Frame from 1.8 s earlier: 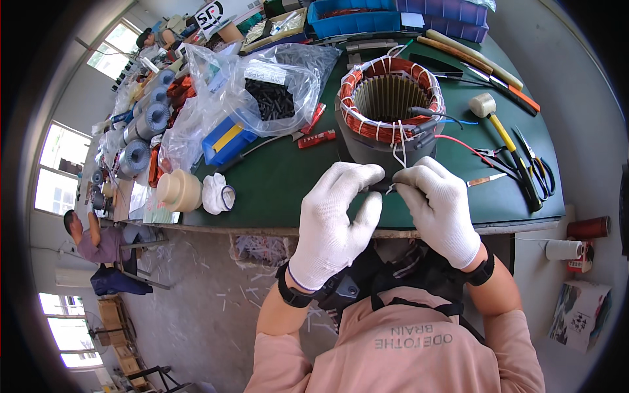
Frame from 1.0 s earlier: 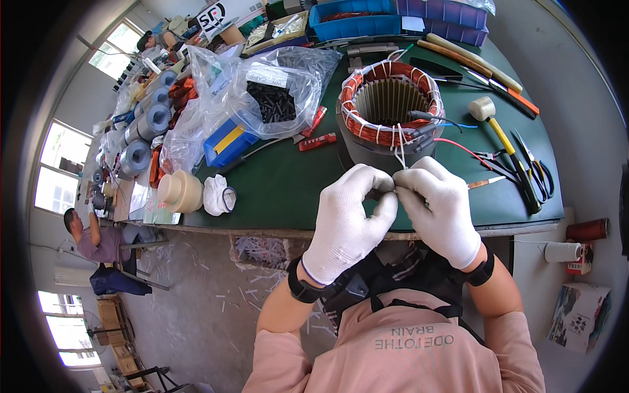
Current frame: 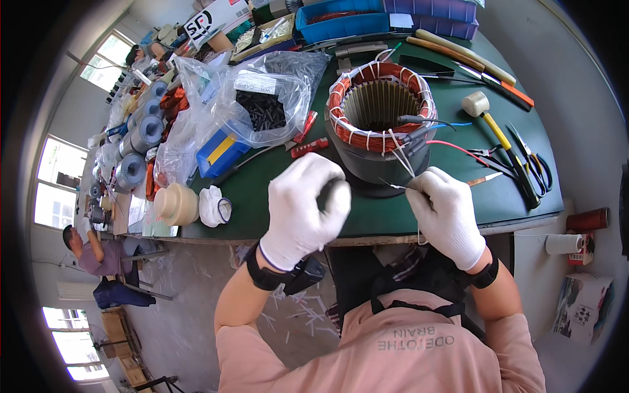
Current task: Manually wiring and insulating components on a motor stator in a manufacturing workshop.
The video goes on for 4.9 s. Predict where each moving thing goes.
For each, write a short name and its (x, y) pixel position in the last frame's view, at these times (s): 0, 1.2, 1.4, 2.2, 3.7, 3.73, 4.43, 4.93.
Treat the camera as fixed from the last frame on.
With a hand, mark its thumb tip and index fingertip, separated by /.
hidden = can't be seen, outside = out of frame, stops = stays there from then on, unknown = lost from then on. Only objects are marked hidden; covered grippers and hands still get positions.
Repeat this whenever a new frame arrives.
motor stator with copper windings: (380, 118) (380, 118) (383, 114) (384, 108) (397, 104) stops
white lacing cord with needle: (406, 168) (399, 188) (399, 188) (414, 189) (424, 186) stops
blue lead wire: (453, 125) (453, 125) (453, 125) (457, 119) hidden hidden (461, 98) (482, 128)
left hand: (343, 188)/(344, 179) (382, 213)/(387, 208) (383, 207)/(380, 195) (391, 155)/(386, 147) (390, 153)/(390, 137) (389, 152)/(390, 136) (393, 149)/(397, 134) (394, 150)/(397, 136)
right hand: (409, 193)/(412, 192) (436, 178)/(439, 141) (422, 159)/(425, 107) (415, 162)/(405, 119) (421, 148)/(420, 137) (420, 149)/(419, 139) (427, 149)/(420, 139) (431, 146)/(431, 135)

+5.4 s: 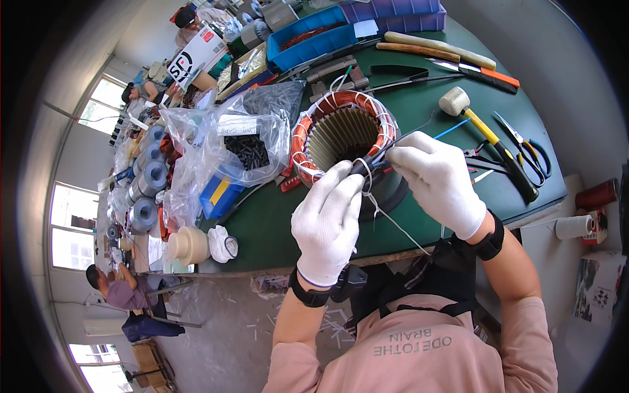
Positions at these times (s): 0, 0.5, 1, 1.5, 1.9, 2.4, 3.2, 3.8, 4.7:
motor stator with copper windings: (347, 145) (347, 145) (349, 147) (352, 148) (349, 148) (363, 134) (348, 142) (343, 146) (347, 144)
white lacing cord with needle: (388, 218) (388, 218) (388, 218) (388, 218) (388, 218) (388, 218) (369, 198) (386, 222) (386, 222)
blue lead wire: (448, 131) (450, 141) (469, 143) (463, 137) (470, 131) (462, 68) (230, 190) (460, 135) (457, 130)
left hand: (354, 190)/(355, 175) (355, 191)/(350, 177) (353, 188)/(346, 178) (327, 201)/(324, 191) (314, 231)/(311, 225) (399, 153)/(374, 88) (302, 197)/(303, 160) (358, 190)/(349, 176) (359, 180)/(355, 174)
right hand: (402, 167)/(392, 160) (399, 167)/(392, 154) (404, 160)/(403, 153) (406, 160)/(404, 154) (410, 164)/(407, 150) (368, 199)/(365, 187) (383, 223)/(368, 205) (405, 172)/(399, 156) (404, 171)/(400, 161)

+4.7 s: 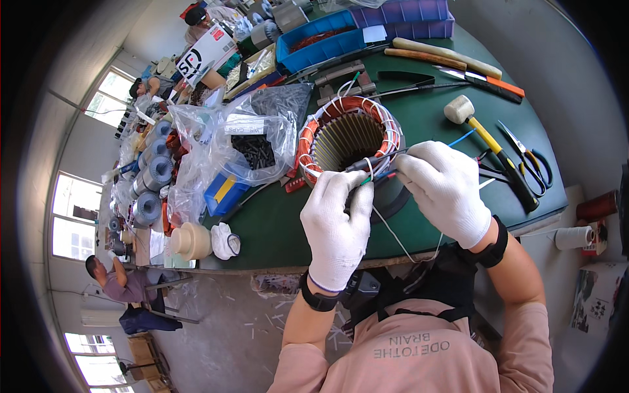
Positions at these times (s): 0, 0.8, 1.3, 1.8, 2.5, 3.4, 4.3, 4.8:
blue lead wire: (460, 139) (384, 170) (383, 179) (452, 128) (435, 116) hidden (384, 170) (471, 134)
left hand: (363, 184)/(359, 178) (362, 178)/(364, 164) (374, 185)/(370, 181) (369, 175)/(365, 181) (371, 183)/(365, 179) (358, 182)/(357, 164) (325, 236)/(329, 225) (344, 203)/(336, 189)
right hand: (407, 176)/(403, 167) (406, 175)/(398, 164) (406, 181)/(399, 167) (404, 164)/(393, 147) (395, 170)/(387, 161) (388, 168)/(387, 165) (411, 165)/(407, 151) (400, 166)/(396, 160)

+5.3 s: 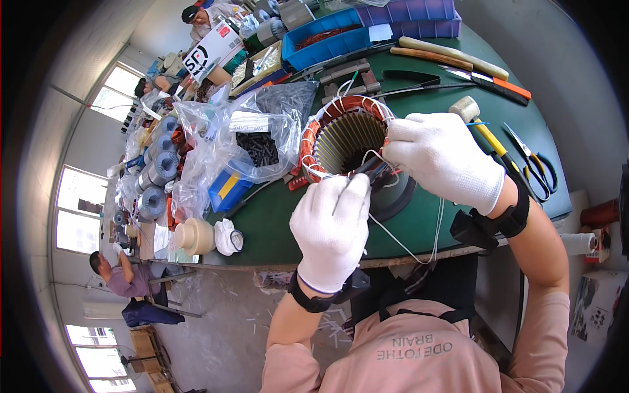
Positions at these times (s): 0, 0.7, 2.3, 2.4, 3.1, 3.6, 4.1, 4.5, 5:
white lacing cord with needle: (381, 227) (381, 227) (382, 237) (381, 236) (405, 231) stops
blue lead wire: (477, 124) (473, 138) (405, 165) stops
left hand: (361, 192)/(363, 175) (362, 184)/(362, 172) (374, 200)/(373, 187) (372, 200)/(373, 187) (359, 200)/(367, 191) (372, 194)/(383, 182) (387, 188)/(388, 177) (394, 184)/(390, 168) (390, 176)/(384, 160)
right hand: (402, 161)/(399, 160) (401, 162)/(400, 156) (389, 209)/(390, 204) (387, 211)/(388, 206) (436, 271)/(433, 278) (426, 204)/(426, 190) (395, 166)/(387, 150) (398, 161)/(388, 146) (403, 161)/(392, 141)

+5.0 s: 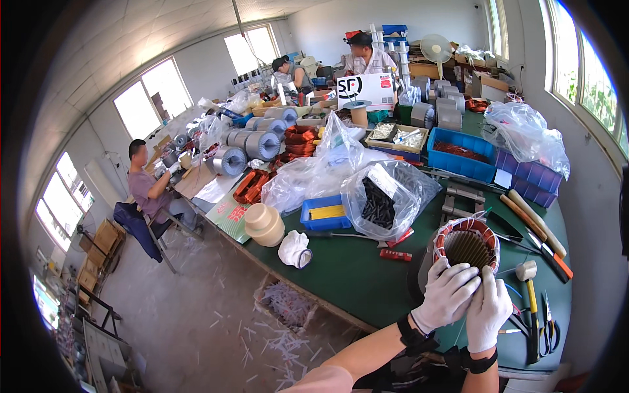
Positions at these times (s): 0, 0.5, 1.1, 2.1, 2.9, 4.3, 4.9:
right hand: (484, 284)/(487, 267) (480, 281)/(481, 267) (480, 282)/(481, 269) (476, 282)/(479, 270) (470, 283)/(476, 268) unknown

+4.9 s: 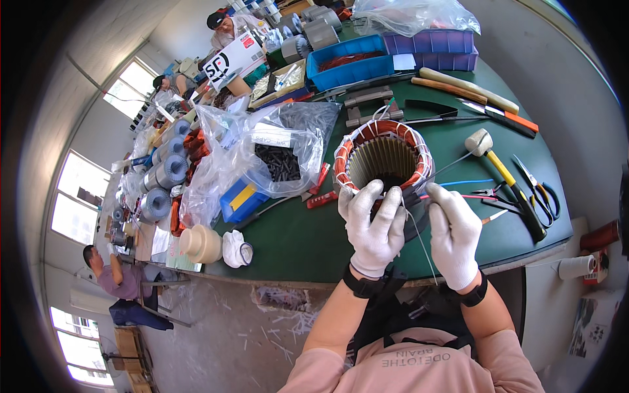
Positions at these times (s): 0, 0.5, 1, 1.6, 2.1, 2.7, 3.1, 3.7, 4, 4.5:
white lacing cord with needle: (423, 246) (408, 238) (429, 280) (429, 273) (434, 235) (434, 227) (426, 238) (441, 212) (457, 252) (444, 266)
left hand: (397, 208)/(395, 189) (399, 204)/(397, 186) (409, 207)/(407, 186) (420, 203)/(420, 172) (423, 200)/(426, 171) (422, 199)/(423, 171) (418, 198)/(422, 172) (418, 199)/(425, 173) (420, 201)/(425, 173) (404, 207)/(421, 169)
right hand: (430, 206)/(426, 189) (412, 258)/(408, 255) (441, 268)/(420, 263) (427, 238)/(419, 241) (434, 233)/(434, 240) (435, 240)/(432, 244) (425, 255)/(425, 252) (459, 192)/(449, 208) (434, 194)/(439, 212) (419, 207)/(421, 217)

